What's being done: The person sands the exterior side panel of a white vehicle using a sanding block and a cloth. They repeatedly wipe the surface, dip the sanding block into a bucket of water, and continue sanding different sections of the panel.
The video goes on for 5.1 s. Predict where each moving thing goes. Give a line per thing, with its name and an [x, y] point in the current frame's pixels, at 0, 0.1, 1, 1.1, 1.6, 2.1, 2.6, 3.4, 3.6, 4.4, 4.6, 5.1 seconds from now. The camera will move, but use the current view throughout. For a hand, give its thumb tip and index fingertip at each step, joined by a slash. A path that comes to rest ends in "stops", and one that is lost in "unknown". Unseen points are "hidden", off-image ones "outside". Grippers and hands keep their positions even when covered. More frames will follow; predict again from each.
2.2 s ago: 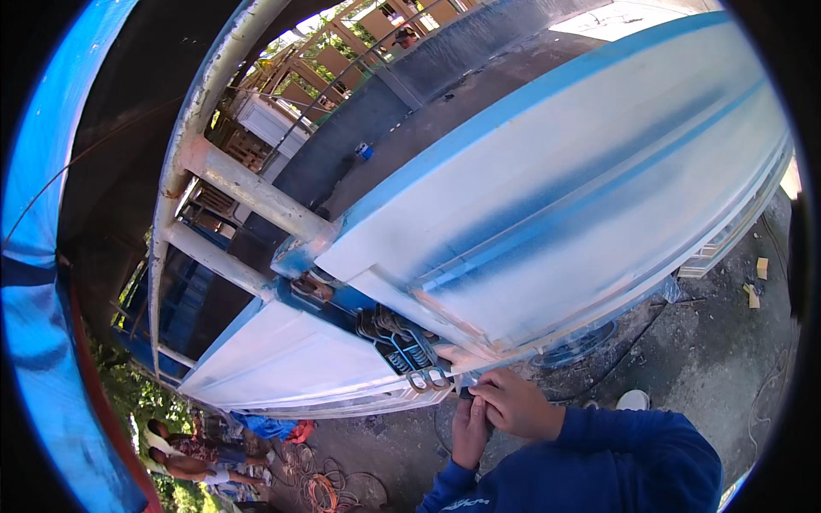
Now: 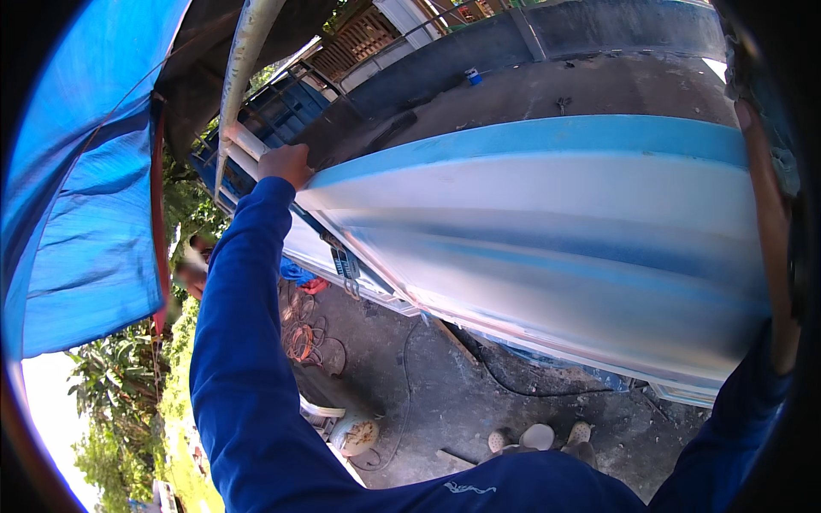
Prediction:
grey-green cloth rag: hidden [753, 97] [764, 115] [767, 120] [759, 108] hidden [756, 106] [766, 115] [760, 107] hidden hidden hidden
left hand: [304, 168]/[299, 163] [301, 175]/[297, 169] [302, 170]/[298, 168] [306, 167]/[301, 164] [300, 171]/[297, 168] [305, 158]/[304, 158] [307, 162]/[308, 163] [310, 169]/[311, 169] [303, 171]/[303, 170] [308, 172]/[305, 171] [308, 169]/[305, 170] [303, 182]/[299, 182]

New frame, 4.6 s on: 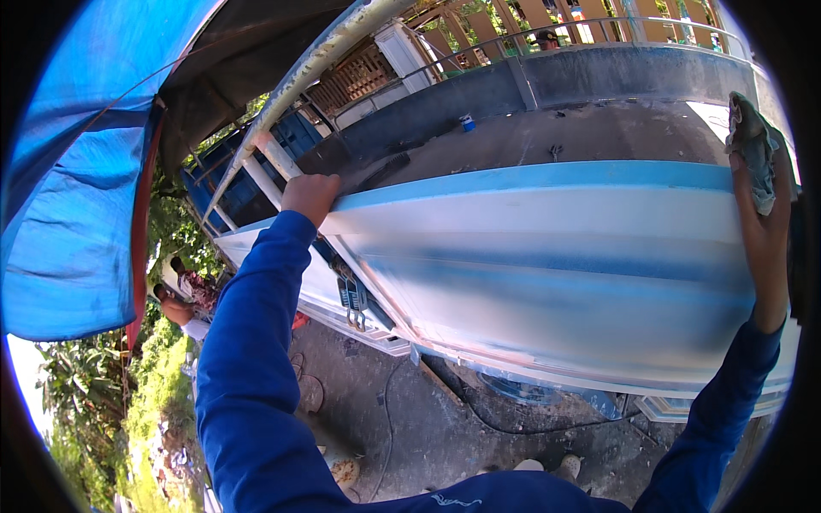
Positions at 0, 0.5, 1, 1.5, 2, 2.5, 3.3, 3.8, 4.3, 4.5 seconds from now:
grey-green cloth rag: [753, 150] [761, 153] [753, 139] [754, 140] [355, 171] [348, 169] [336, 199] [457, 399] [477, 452] [483, 444]
folded dark sandpaper: hidden hidden hidden hidden hidden hidden hidden [441, 424] [494, 450] [497, 440]
left hand: [330, 192]/[326, 193] [326, 204]/[321, 203] [334, 181]/[334, 182] [332, 181]/[331, 183] [363, 371]/[357, 369] unknown
right hand: [747, 185]/[749, 149] [760, 189]/[760, 149] [750, 173]/[752, 138] [743, 174]/[752, 135] [365, 171]/[368, 135] [352, 191]/[355, 172] [353, 202]/[342, 204] [460, 403]/[465, 385] [485, 457]/[494, 439] [494, 441]/[497, 428]

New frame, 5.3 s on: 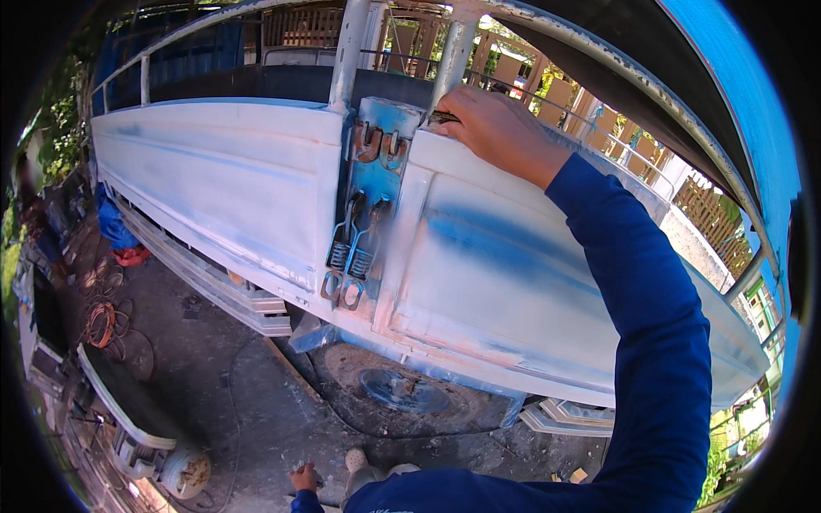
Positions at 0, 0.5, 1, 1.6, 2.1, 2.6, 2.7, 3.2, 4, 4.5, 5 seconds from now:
grey-green cloth rag: hidden hidden hidden hidden hidden hidden hidden hidden hidden [340, 231] [488, 156]
folded dark sandpaper: [443, 118] [440, 119] [436, 120] [452, 128] [428, 121] [462, 129] [454, 119] [442, 129] [447, 116] [469, 294] [452, 391]
left hand: [310, 460]/[314, 465] [320, 480]/[319, 485] [319, 487]/[318, 486] [315, 484]/[318, 491] [315, 478]/[314, 483] [308, 481]/[311, 481] [311, 486]/[311, 485] [314, 473]/[315, 473] [312, 476]/[309, 467] [350, 256]/[344, 211] [449, 166]/[488, 144]
right hand: [446, 129]/[449, 113] [435, 127]/[434, 118] [449, 131]/[449, 122] [459, 135]/[461, 127] [456, 129]/[448, 120] [475, 132]/[465, 123] [473, 129]/[463, 119] [459, 131]/[451, 123] [475, 126]/[463, 120] [491, 299]/[489, 289] [456, 403]/[459, 394]

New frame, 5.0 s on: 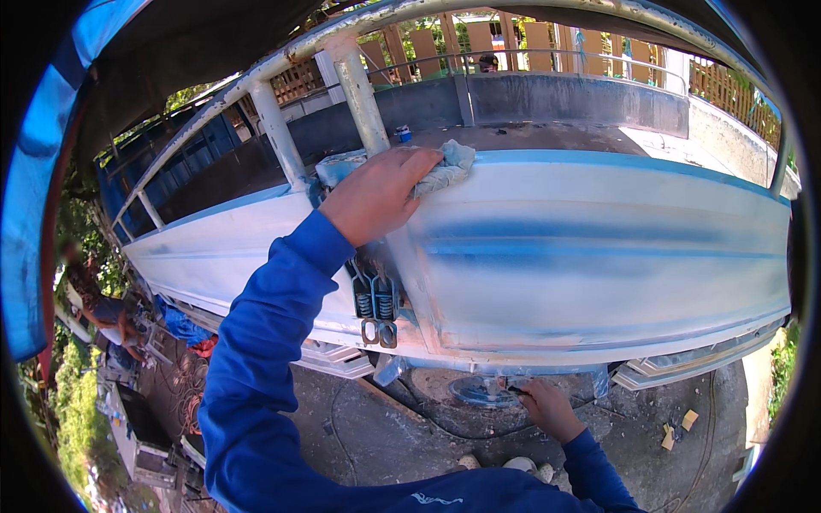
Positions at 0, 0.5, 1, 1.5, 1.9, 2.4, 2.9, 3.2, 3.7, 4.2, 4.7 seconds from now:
grey-green cloth rag: [445, 167] [333, 178] [382, 173] [563, 387] [589, 453] [615, 450] [615, 453] [616, 455] [512, 469] [359, 442] [324, 453]
folded dark sandpaper: [516, 390] [542, 398] [528, 410] [590, 426] hidden hidden hidden hidden [559, 460] [439, 286] [424, 240]
left hand: [414, 194]/[438, 156] [315, 200]/[319, 162] [393, 194]/[381, 164] [563, 401]/[557, 379] unknown
right hand: [522, 401]/[523, 391] [546, 409]/[549, 399] [533, 420]/[535, 412] [592, 424]/[585, 408] [617, 453]/[607, 438] [636, 456]/[627, 440] [645, 463]/[635, 447] [638, 462]/[628, 447] [563, 460]/[562, 449] [437, 290]/[440, 281] [425, 258]/[426, 247]

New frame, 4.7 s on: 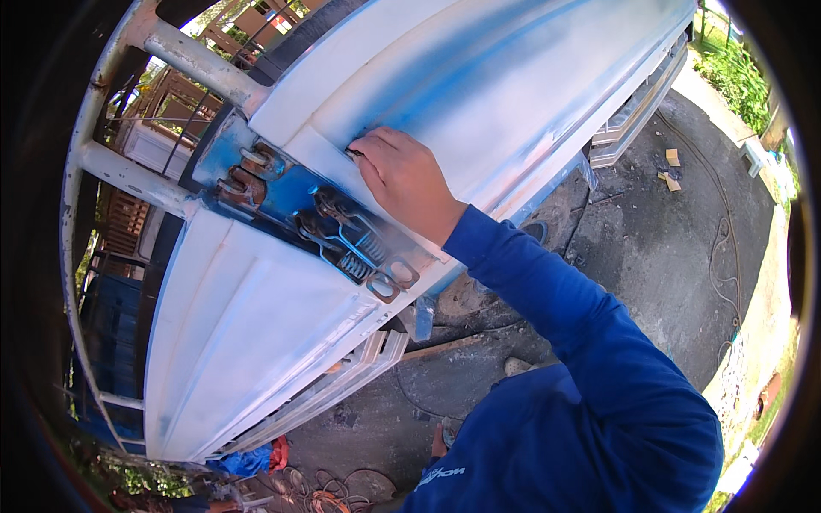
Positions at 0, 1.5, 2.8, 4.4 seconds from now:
grey-green cloth rag: [448, 436] [442, 417] [445, 414] [580, 329]
folded dark sandpaper: [353, 153] [390, 197] hidden [578, 316]
left hand: [430, 424]/[445, 422] [433, 397]/[445, 401] [442, 394]/[447, 398] [578, 316]/[578, 317]
right hand: [369, 168]/[360, 157] [392, 205]/[391, 195] [497, 300]/[496, 287] [579, 309]/[578, 310]

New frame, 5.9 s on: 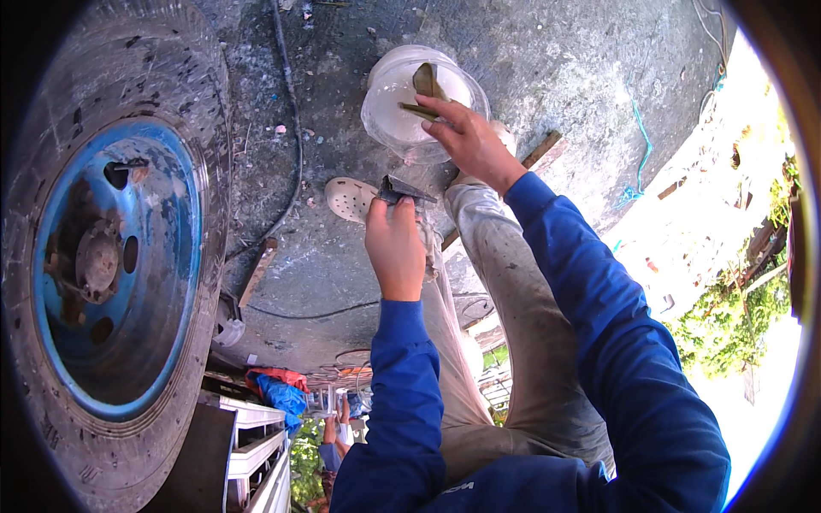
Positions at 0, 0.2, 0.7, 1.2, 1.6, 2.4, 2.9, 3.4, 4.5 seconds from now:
grey-green cloth rag: [430, 250] [425, 250] [409, 257] [412, 255] [407, 256] [414, 265] [404, 270] [414, 243] [416, 246]
folded dark sandpaper: [404, 192] [400, 192] [374, 196] [385, 200] [380, 199] [385, 210] [373, 212] [397, 186] [393, 180]
grey sandpaper sheet: [428, 82] [396, 101] [389, 90] [389, 90] [386, 117] [442, 112] [442, 112] hidden hidden
folded tan-backed sandpaper: [418, 112] [413, 113] [402, 117] [402, 117] [402, 117] [402, 117] [402, 117] [402, 117] hidden
black rectangular sandpaper piece: hidden hidden hidden hidden hidden hidden [435, 173] [485, 215] [494, 129]
left hand: [405, 200]/[406, 196] [401, 199]/[403, 193] [380, 203]/[381, 194] [387, 208]/[389, 199] [383, 209]/[383, 201] [387, 218]/[389, 221] [378, 220]/[378, 219] [397, 189]/[393, 195] [398, 185]/[388, 199]
right hand: [426, 125]/[420, 107] [420, 144]/[412, 123] [422, 135]/[419, 112] [405, 100]/[407, 103] [395, 114]/[393, 114] [448, 134]/[458, 120] [446, 167]/[447, 154] [500, 204]/[498, 206] [498, 139]/[495, 125]

